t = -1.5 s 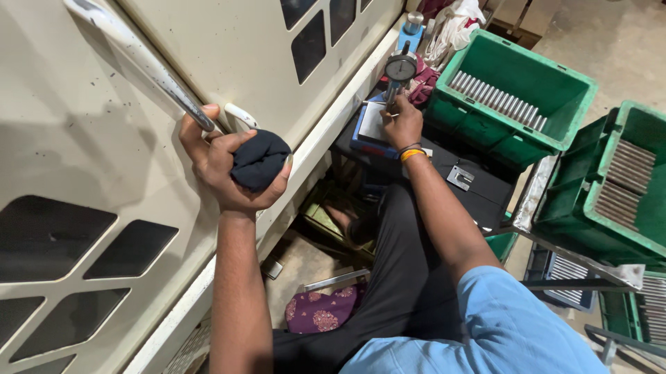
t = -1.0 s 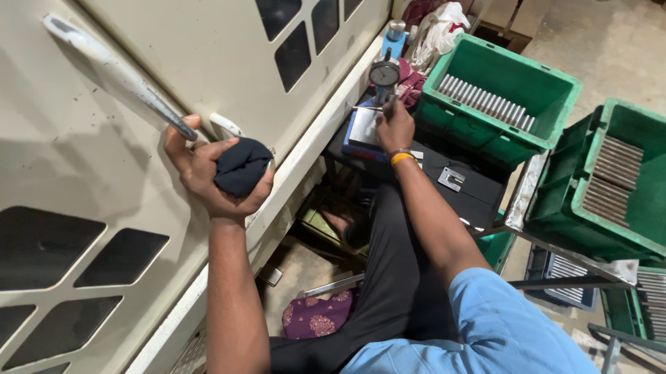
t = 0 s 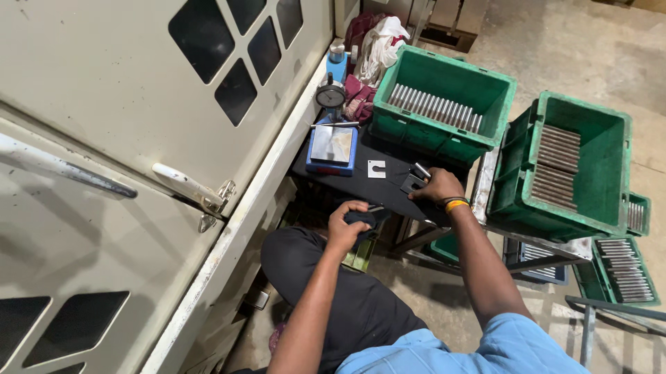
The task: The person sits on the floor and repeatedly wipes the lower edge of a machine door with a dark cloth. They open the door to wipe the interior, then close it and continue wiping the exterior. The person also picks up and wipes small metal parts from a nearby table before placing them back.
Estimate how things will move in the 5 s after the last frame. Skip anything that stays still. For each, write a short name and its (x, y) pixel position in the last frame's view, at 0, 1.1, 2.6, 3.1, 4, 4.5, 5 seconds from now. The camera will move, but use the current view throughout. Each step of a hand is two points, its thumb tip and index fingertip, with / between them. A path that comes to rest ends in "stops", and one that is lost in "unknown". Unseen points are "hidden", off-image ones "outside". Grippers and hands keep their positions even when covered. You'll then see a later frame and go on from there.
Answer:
dark cloth: (360, 218) (368, 241) stops
shiny metal pin: (421, 170) (380, 189) (367, 199) (366, 204) (389, 191) (423, 157) (376, 159)
dark grey slotted metal gauge: (412, 185) (377, 202) (367, 205) (370, 208) (374, 214) (408, 176) (409, 176)
left hand: (365, 227)/(363, 212) (367, 192)/(380, 201) (364, 197)/(376, 204) (370, 201)/(382, 209) (368, 198)/(381, 204) (368, 204)/(376, 212) (367, 205)/(372, 213)
right hand: (412, 197)/(427, 183) (389, 195)/(389, 188) (380, 204)/(382, 203) (381, 205)/(384, 208) (382, 202)/(387, 210) (415, 169)/(426, 164) (376, 182)/(388, 161)

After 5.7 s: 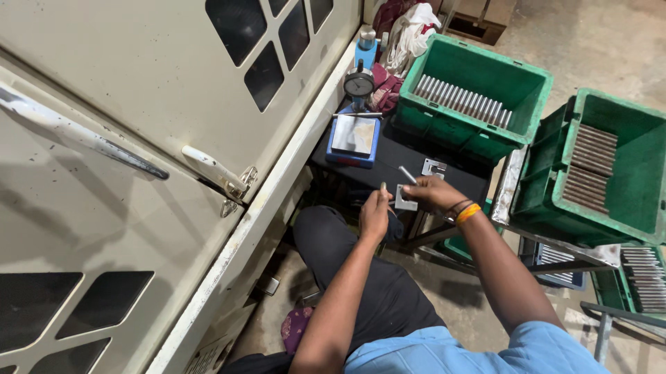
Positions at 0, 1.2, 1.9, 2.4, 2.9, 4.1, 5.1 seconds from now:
shiny metal pin: (408, 176) (386, 197) (390, 191) (385, 198) (409, 191) (526, 58) hidden
light silver U-shaped gauge: (406, 198) (390, 201) (392, 199) (391, 200) (393, 199) (403, 168) (403, 168)
left hand: (385, 188)/(389, 198) (382, 191)/(395, 202) (382, 190)/(397, 200) (385, 191)/(400, 201) (383, 191)/(396, 192) (382, 188)/(386, 190) (373, 186)/(379, 186)
right hand: (404, 187)/(410, 196) (401, 201)/(398, 201) (401, 193)/(404, 204) (399, 202)/(399, 208) (396, 201)/(403, 202) (510, 69)/(517, 70) (493, 100)/(506, 87)

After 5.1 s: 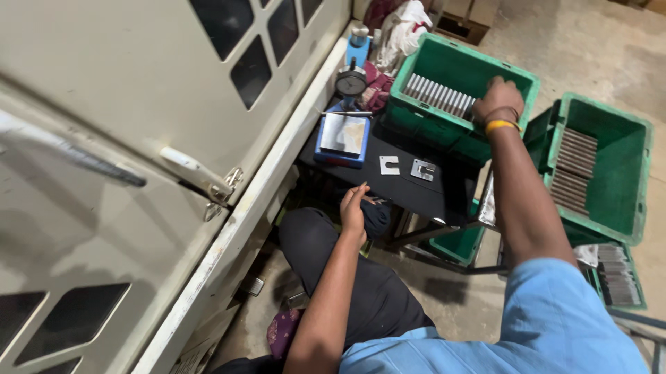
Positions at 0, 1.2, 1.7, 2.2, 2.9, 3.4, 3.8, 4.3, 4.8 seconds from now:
dark cloth: (376, 218) (250, 317) (255, 320) (256, 319) (254, 320) (257, 320) stops
left hand: (361, 187)/(367, 188) outside outside/(312, 363) outside outside outside outside outside outside
right hand: (477, 100)/(488, 88) (267, 320)/(240, 310) (269, 322)/(244, 310) stops

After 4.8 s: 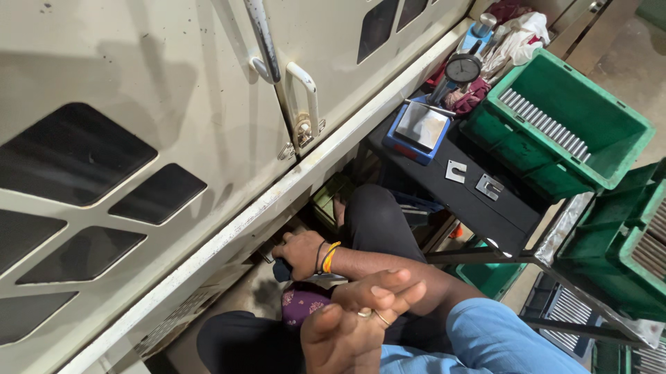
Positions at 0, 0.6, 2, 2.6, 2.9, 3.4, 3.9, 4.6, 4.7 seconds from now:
dark cloth: (282, 270) (281, 269) (269, 262) (284, 257) (288, 269) (311, 280) (284, 260) (291, 254) (286, 253)
left hand: (327, 364)/(322, 317) (326, 369)/(331, 298) (277, 259)/(284, 243) (273, 252)/(283, 239) (273, 254)/(283, 234) (293, 263)/(303, 247) (274, 259)/(283, 244) (286, 257)/(287, 238) (265, 263)/(275, 234)
right hand: (295, 275)/(273, 257) (295, 274)/(273, 257) (285, 277)/(270, 240) (303, 272)/(279, 246) (312, 285)/(291, 262) (275, 270)/(278, 235) (274, 260)/(271, 234) (266, 246)/(270, 219) (268, 252)/(266, 225)

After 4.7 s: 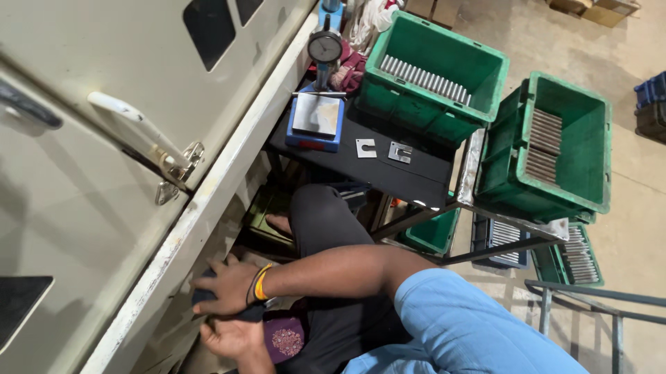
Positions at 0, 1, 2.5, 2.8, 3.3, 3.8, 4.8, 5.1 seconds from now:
dark cloth: (224, 304) (182, 293) (238, 332) (224, 323) (208, 311) (214, 329) (207, 319) (195, 294)
left hand: (202, 324)/(208, 287) (233, 307)/(241, 276) (195, 322)/(203, 287) (191, 325)/(204, 286) (208, 326)/(234, 268) (201, 340)/(212, 295) (196, 316)/(198, 289) (202, 330)/(188, 301)
right hand: (200, 312)/(192, 282) (178, 307)/(183, 286) (258, 346)/(205, 325) (226, 340)/(219, 318) (210, 327)/(205, 303) (210, 325)/(213, 315) (216, 337)/(183, 314) (221, 350)/(185, 319)

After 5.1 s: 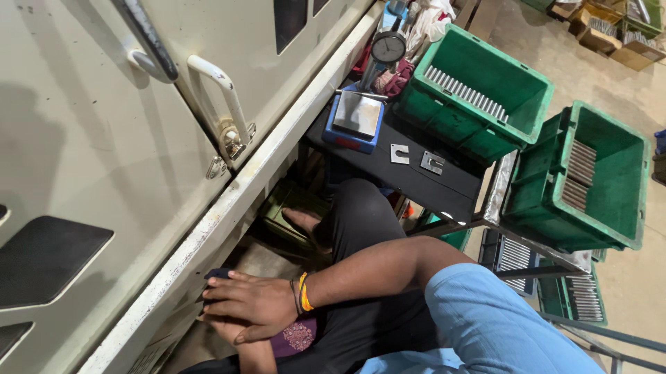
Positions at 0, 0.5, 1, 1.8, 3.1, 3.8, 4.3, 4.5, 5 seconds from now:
dark cloth: (219, 283) (245, 308) (235, 311) (248, 325) (247, 311) (252, 289) stops
left hand: (221, 319)/(208, 289) (219, 309)/(229, 276) (206, 318)/(238, 271) (228, 326)/(235, 280) (226, 299)/(235, 289) (233, 286)/(244, 282) stops
right hand: (242, 340)/(210, 306) (243, 333)/(208, 295) (237, 319)/(207, 305) (227, 316)/(204, 287) (249, 309)/(231, 279) (270, 352)/(251, 330) (276, 346)/(256, 325) (281, 338)/(258, 321) (285, 336)/(261, 317)

